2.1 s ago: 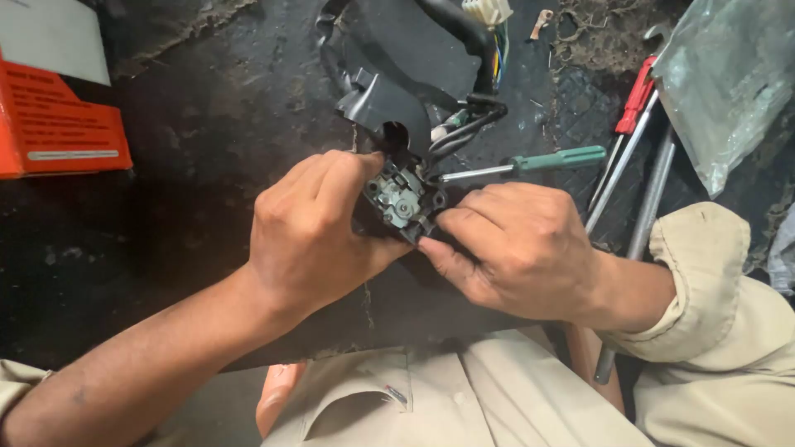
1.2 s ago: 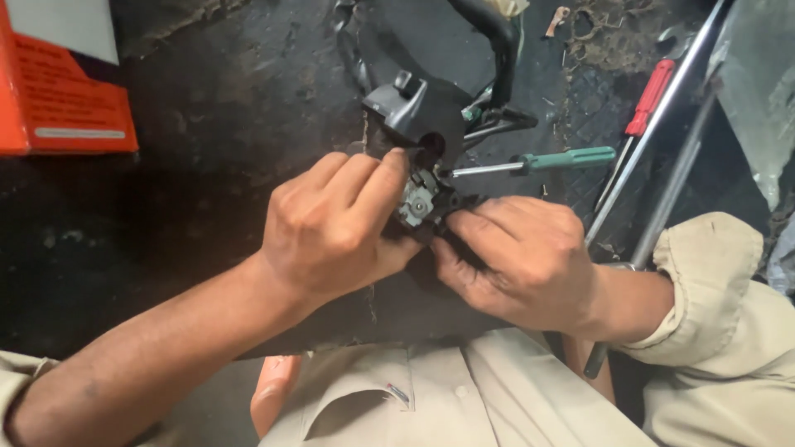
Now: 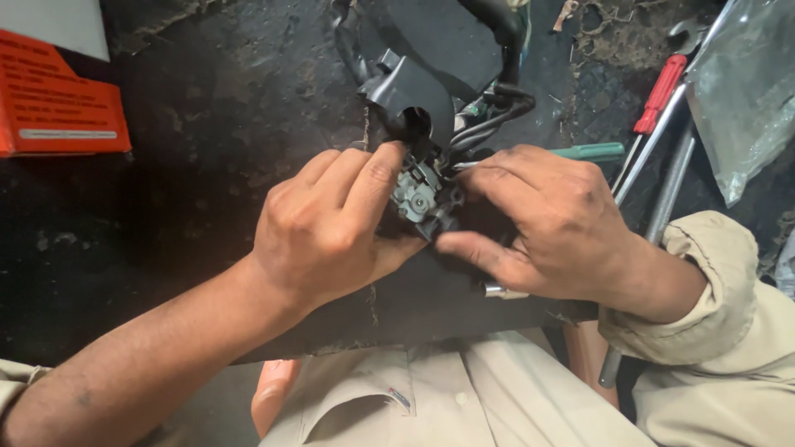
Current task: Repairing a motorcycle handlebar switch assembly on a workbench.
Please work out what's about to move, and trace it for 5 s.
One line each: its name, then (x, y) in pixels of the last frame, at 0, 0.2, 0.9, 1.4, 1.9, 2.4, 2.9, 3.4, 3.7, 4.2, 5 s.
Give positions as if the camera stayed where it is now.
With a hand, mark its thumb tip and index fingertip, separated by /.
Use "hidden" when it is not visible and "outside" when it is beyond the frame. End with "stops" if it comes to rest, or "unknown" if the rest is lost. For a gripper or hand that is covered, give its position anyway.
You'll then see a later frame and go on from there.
black handlebar switch assembly with wiring harness: (419, 175) (419, 177) (427, 186) (428, 192) (427, 191) (423, 190) (425, 196) (422, 189) stops
left hand: (406, 224)/(396, 144) (404, 226)/(396, 144) (402, 226)/(409, 152) (395, 228)/(398, 162) (423, 241)/(406, 163) (413, 224)/(400, 162) (424, 235)/(402, 166) (409, 230)/(400, 157) (407, 228)/(400, 157) (412, 228)/(398, 157) (417, 224)/(397, 157)
right hand: (443, 244)/(470, 178) (442, 254)/(472, 182) (440, 256)/(457, 183) (438, 273)/(482, 205) (457, 247)/(466, 197) (436, 245)/(465, 199) (451, 283)/(469, 206) (447, 257)/(463, 194) (443, 257)/(464, 193) (447, 251)/(465, 194) (442, 256)/(472, 203)

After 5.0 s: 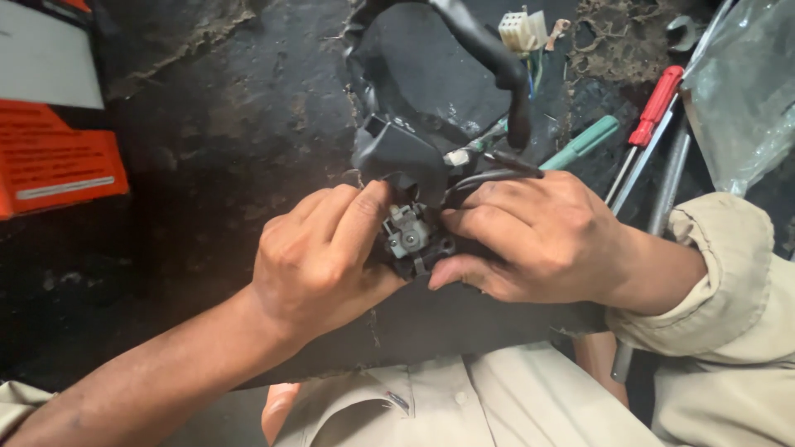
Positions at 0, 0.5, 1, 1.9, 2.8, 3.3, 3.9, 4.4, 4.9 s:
left hand: (409, 247)/(380, 185) (398, 251)/(383, 185) (391, 254)/(385, 185) (395, 255)/(384, 176) (396, 247)/(386, 173) (412, 257)/(376, 179) (412, 263)/(377, 177) (403, 252)/(369, 225) (415, 256)/(367, 216)
right hand: (435, 278)/(460, 224) (431, 292)/(453, 220) (433, 276)/(435, 243) (425, 291)/(476, 220) (436, 271)/(459, 223) (434, 266)/(457, 217) (445, 290)/(448, 216) (438, 287)/(454, 219) (436, 303)/(445, 216)

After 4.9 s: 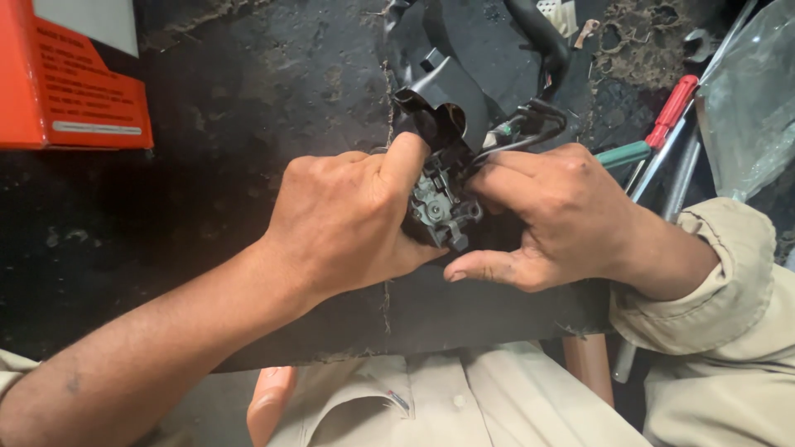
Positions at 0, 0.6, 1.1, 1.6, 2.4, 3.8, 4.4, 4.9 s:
left hand: (434, 231)/(395, 182) (437, 239)/(399, 178) (441, 240)/(398, 171) (423, 232)/(400, 182) (409, 229)/(423, 153) (419, 230)/(422, 160) (411, 228)/(418, 164) (411, 230)/(418, 162)
right hand: (454, 277)/(471, 191) (459, 248)/(476, 188) (464, 259)/(476, 191) (456, 269)/(476, 192) (451, 268)/(472, 187) (456, 263)/(474, 194) (451, 273)/(468, 190) (454, 253)/(469, 187)

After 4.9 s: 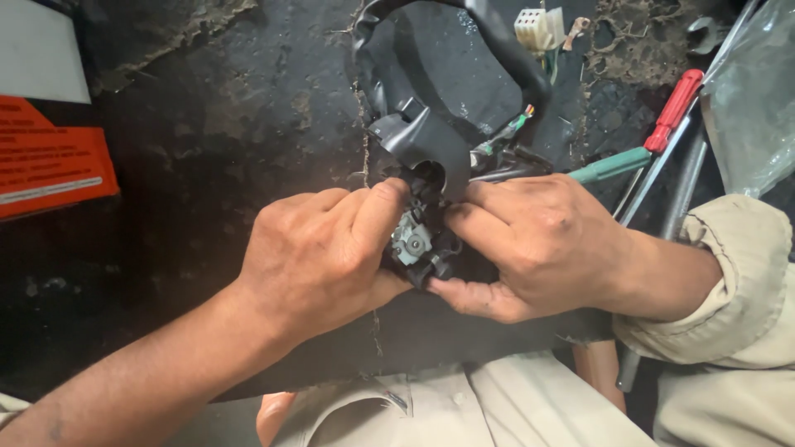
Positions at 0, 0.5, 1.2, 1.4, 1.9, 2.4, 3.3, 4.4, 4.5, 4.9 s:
black handlebar switch assembly with wiring harness: (422, 215) (423, 219) (415, 213) (393, 207) (395, 198) (396, 201) (412, 213) (405, 193) (405, 195) (424, 205)
green-handled screwdriver: (578, 175) (578, 175) (584, 219) (578, 221) (630, 235) stops
small black plastic cover plate: hidden hidden (503, 274) (503, 274) (502, 276) (471, 269) (412, 253) (397, 221) (400, 222) (415, 219)
left hand: (394, 261)/(393, 194) (390, 252)/(393, 199) (410, 273)/(389, 200) (402, 260)/(377, 182) (398, 251)/(374, 169) (387, 265)/(365, 184) (390, 270)/(402, 202) (393, 259)/(389, 192) (396, 262)/(390, 192) (415, 276)/(423, 223)
right hand: (438, 286)/(449, 216) (438, 296)/(456, 216) (622, 222)/(620, 193) (613, 224)/(608, 190) (528, 286)/(507, 252) (606, 307)/(541, 276) (448, 255)/(437, 233) (610, 254)/(602, 240) (607, 252)/(602, 241) (527, 285)/(527, 260)

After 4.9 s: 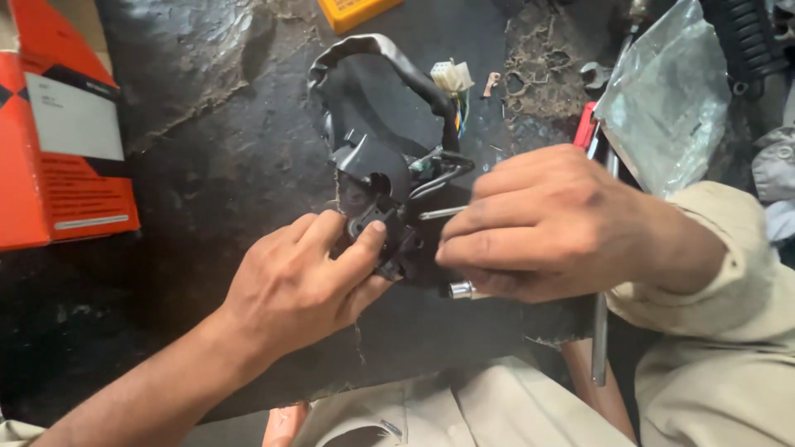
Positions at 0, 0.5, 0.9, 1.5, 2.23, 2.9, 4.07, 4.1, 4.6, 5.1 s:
left hand: (381, 278)/(379, 228) (381, 287)/(385, 242) (383, 287)/(385, 242) (373, 270)/(387, 239) (362, 275)/(386, 248) (367, 265)/(381, 256) (366, 280)/(387, 255) (366, 279)/(387, 255) (369, 275)/(386, 259) (374, 278)/(388, 257)
right hand: (464, 263)/(458, 240) (402, 229)/(389, 216) (395, 229)/(388, 217) (408, 227)/(391, 213) (406, 223)/(389, 214) (400, 230)/(388, 218) (408, 228)/(390, 215) (410, 227)/(390, 215) (407, 226)/(388, 211) (415, 244)/(395, 201)

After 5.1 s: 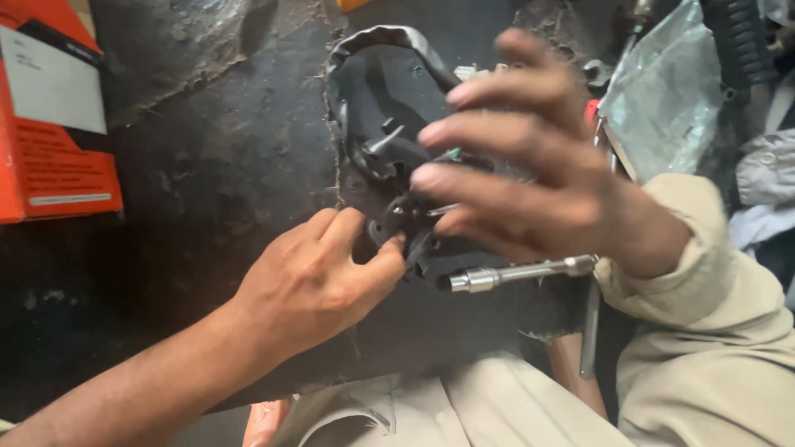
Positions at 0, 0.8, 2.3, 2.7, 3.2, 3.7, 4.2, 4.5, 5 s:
green-handled screwdriver: (453, 209) (512, 173) (460, 180) (459, 170) (434, 188) (444, 187) (453, 180) (454, 177) (440, 184)
right hand: (431, 236)/(416, 189) (586, 189)/(519, 162) (536, 172)/(469, 142) (516, 147)/(480, 122) (503, 162)/(478, 135) (489, 181)/(486, 135) (499, 177)/(526, 120) (503, 156)/(479, 119) (510, 160)/(483, 123)

